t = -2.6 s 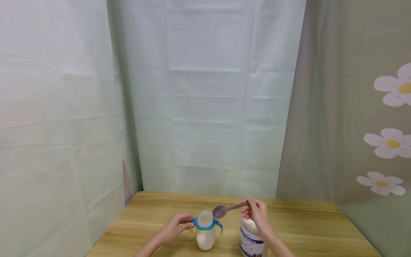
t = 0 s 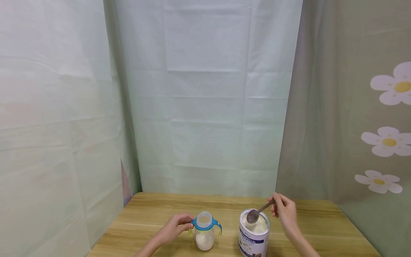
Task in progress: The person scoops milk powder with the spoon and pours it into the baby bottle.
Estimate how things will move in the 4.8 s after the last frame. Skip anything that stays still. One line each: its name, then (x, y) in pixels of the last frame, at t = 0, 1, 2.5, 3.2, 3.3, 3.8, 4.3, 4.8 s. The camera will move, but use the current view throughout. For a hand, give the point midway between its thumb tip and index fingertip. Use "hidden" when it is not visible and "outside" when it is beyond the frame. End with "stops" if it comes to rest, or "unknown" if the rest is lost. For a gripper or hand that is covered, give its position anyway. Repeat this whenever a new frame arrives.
brown long-handled spoon: (260, 211) (251, 214) (263, 216) (259, 209) (258, 209) (255, 207) (251, 206) (248, 206)
right hand: (265, 198) (248, 206) (270, 214) (268, 206) (268, 205) (266, 203) (262, 202) (259, 202)

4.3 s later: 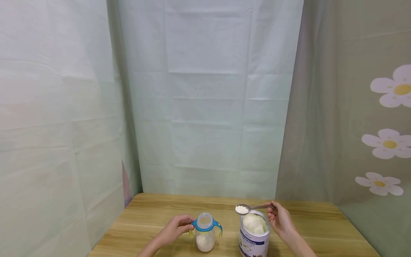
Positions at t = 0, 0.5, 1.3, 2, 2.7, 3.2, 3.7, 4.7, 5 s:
brown long-handled spoon: (252, 208) (248, 208) (243, 206) (238, 207) (234, 209) (231, 210) (226, 209) (219, 211) (217, 212)
right hand: (263, 203) (259, 203) (254, 203) (250, 204) (245, 204) (242, 205) (236, 205) (226, 205) (223, 206)

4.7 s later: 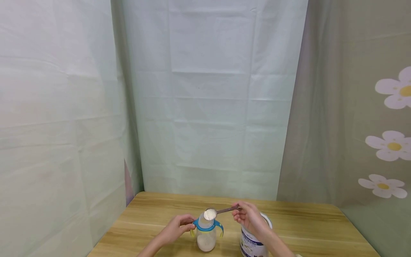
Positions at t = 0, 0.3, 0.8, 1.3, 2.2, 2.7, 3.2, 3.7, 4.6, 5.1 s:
brown long-handled spoon: (220, 211) (218, 212) (216, 215) (216, 214) (222, 211) (225, 210) (229, 210) (232, 209) (239, 210) (244, 211)
right hand: (227, 205) (224, 206) (220, 209) (222, 208) (231, 204) (235, 204) (239, 204) (242, 205) (249, 205) (253, 204)

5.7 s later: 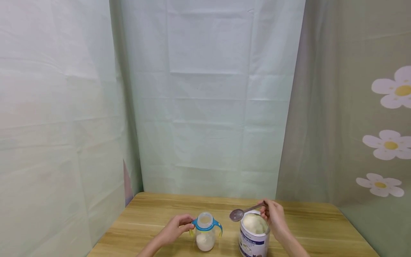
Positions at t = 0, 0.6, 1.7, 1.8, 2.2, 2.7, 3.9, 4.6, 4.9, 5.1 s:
brown long-handled spoon: (246, 211) (253, 211) (259, 212) (258, 213) (256, 217) (255, 222) (264, 217) (262, 213) (260, 212) (258, 211)
right hand: (255, 202) (262, 201) (259, 202) (258, 202) (251, 209) (252, 210) (269, 213) (270, 209) (268, 208) (267, 207)

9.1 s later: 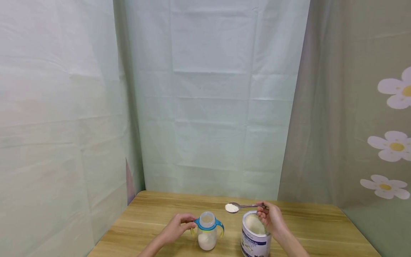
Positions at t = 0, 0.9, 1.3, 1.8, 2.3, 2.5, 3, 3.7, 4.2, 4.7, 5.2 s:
brown long-handled spoon: (242, 206) (236, 207) (233, 208) (229, 208) (226, 210) (225, 210) (221, 211) (218, 213) stops
right hand: (254, 203) (246, 203) (244, 203) (239, 204) (236, 204) (234, 204) (230, 203) (221, 205) (219, 209) (219, 209) (223, 205)

